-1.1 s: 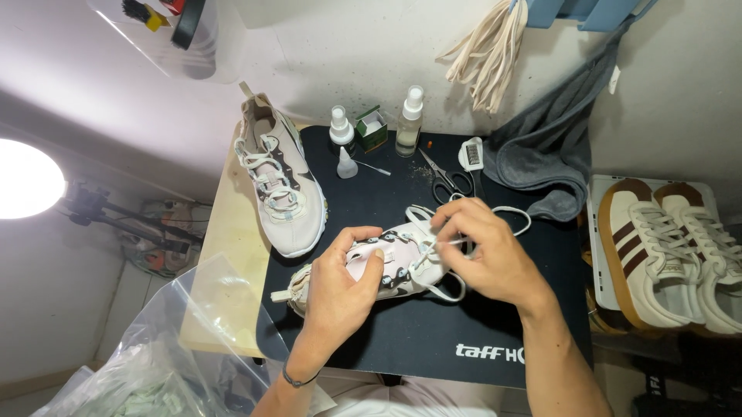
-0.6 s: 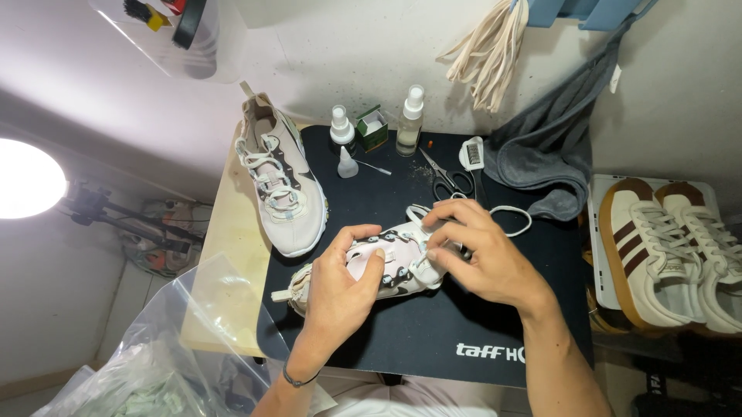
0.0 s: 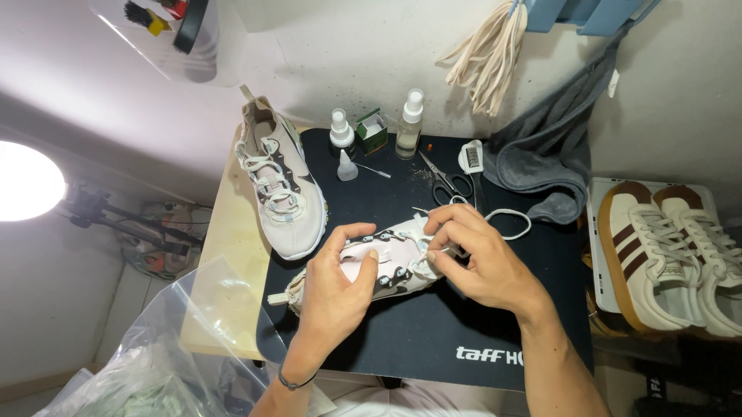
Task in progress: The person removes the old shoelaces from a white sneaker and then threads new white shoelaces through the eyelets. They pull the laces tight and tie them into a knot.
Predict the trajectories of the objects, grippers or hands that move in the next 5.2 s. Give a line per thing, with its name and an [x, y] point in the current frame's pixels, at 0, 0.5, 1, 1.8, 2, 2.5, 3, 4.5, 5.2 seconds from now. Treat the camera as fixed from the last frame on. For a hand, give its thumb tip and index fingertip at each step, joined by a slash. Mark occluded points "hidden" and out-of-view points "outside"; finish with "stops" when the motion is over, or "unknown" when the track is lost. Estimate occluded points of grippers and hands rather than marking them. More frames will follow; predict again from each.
white sneaker with black trim: [370, 269] [366, 269] [365, 257] [354, 259] [357, 259] [368, 266] [372, 265] [371, 267] [369, 279]
white shoelace: [445, 239] [437, 239] [453, 226] [443, 226] [445, 239] [445, 257] [448, 238] [457, 227] [462, 233]
left hand: [370, 254]/[376, 235] [365, 251]/[372, 232] [349, 244]/[352, 225] [332, 241]/[331, 222] [339, 252]/[339, 226] [367, 253]/[370, 236] [367, 255]/[372, 239] [367, 259]/[370, 241] [367, 275]/[363, 231]
right hand: [432, 252]/[438, 257] [429, 244]/[430, 239] [454, 263]/[433, 260] [441, 254]/[430, 256] [462, 248]/[464, 257] [425, 254]/[413, 247] [473, 207]/[473, 213] [481, 225]/[480, 235] [435, 252]/[441, 254]

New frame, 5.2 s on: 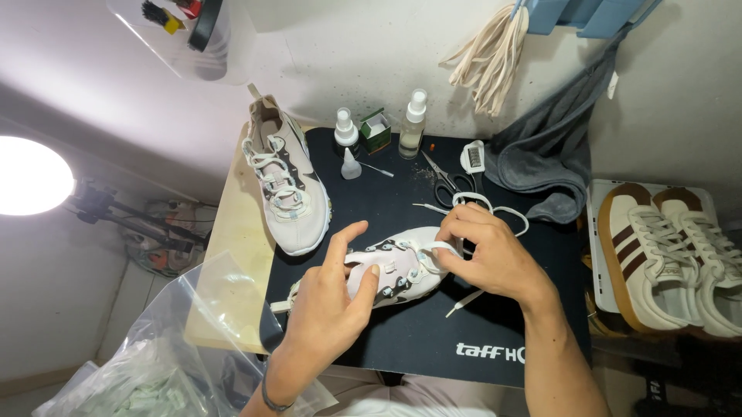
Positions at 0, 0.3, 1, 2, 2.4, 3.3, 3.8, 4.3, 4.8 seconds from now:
left hand: [370, 270]/[367, 228] [357, 238]/[350, 219] [427, 203]/[424, 206] [444, 210]/[443, 206] [437, 202]/[437, 197] [444, 208]/[439, 201] [438, 209]/[438, 213] stops
right hand: [437, 250]/[443, 252] [454, 223]/[454, 217] [455, 182]/[458, 193] [430, 219]/[426, 234] [414, 252]/[417, 263] [423, 233]/[428, 247] [424, 228]/[431, 242] [422, 223]/[426, 238] [418, 227]/[413, 230]

